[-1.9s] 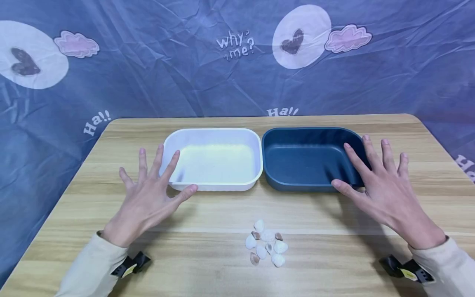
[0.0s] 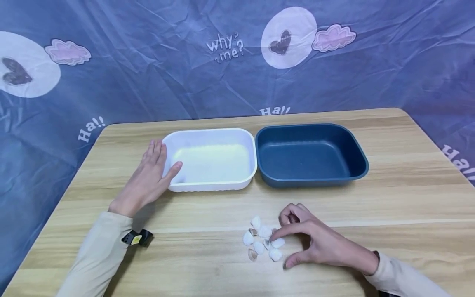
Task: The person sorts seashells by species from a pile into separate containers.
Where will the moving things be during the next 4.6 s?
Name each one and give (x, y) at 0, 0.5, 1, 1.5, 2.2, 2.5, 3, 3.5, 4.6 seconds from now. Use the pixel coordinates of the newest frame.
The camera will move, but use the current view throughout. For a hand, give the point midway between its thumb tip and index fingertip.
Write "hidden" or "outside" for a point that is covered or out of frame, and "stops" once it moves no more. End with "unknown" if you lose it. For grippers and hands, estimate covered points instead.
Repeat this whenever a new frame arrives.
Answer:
white clam shell: (275, 254) (275, 254) (276, 254) (259, 236) (223, 175) (215, 168) (209, 173) stops
right hand: (283, 258) (279, 263) (279, 261) (262, 242) (225, 178) (216, 171) (212, 177) (213, 169) (285, 239)

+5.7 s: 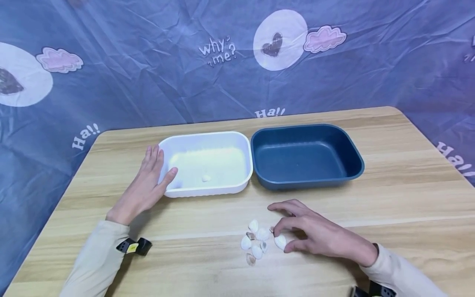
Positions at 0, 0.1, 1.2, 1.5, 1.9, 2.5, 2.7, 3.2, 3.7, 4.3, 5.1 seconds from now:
white clam shell: (281, 242) (281, 243) (279, 241) (276, 221) (267, 206) (251, 185) (249, 178) (240, 171) (227, 161) (220, 155) (206, 151)
right hand: (286, 249) (286, 249) (283, 245) (280, 226) (272, 208) (255, 187) (253, 181) (244, 172) (230, 162) (223, 156) (210, 153)

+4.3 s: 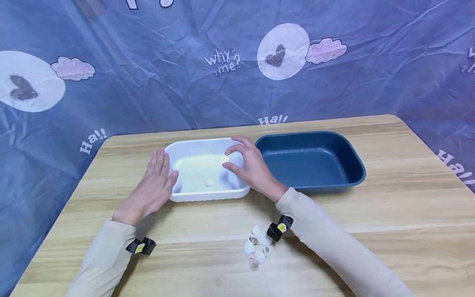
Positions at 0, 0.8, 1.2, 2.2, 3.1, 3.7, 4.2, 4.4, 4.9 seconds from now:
white clam shell: (225, 160) (211, 156) (214, 157) (223, 159) stops
right hand: (228, 161) (215, 158) (215, 158) (249, 168) (262, 199) (261, 224) (261, 230) (259, 230) (259, 235)

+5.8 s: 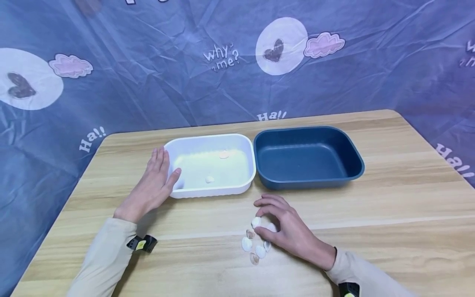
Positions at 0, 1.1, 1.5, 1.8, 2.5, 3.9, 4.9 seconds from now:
white clam shell: (256, 222) (236, 190) (225, 181) (222, 178) (220, 167) (223, 171) (223, 171)
right hand: (261, 228) (240, 194) (230, 184) (227, 180) (224, 170) (242, 166) (259, 207)

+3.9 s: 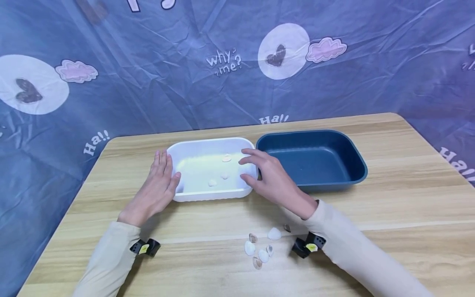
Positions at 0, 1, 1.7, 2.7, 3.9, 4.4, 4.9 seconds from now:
white clam shell: (249, 247) (249, 247) (249, 247) (250, 248) (238, 233) (234, 221) (229, 201)
right hand: (245, 170) (261, 212) (255, 244) (254, 255) (242, 238) (237, 225) (233, 206)

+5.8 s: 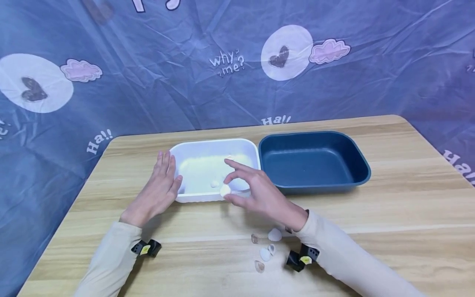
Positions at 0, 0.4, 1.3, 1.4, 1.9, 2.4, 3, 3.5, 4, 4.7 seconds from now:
white clam shell: (225, 191) (219, 178) (207, 171) (205, 171) (199, 172) (200, 182) stops
right hand: (229, 194) (223, 180) (208, 172) (207, 172) (202, 173) (216, 166) (238, 177) (256, 203) (264, 224) (268, 254)

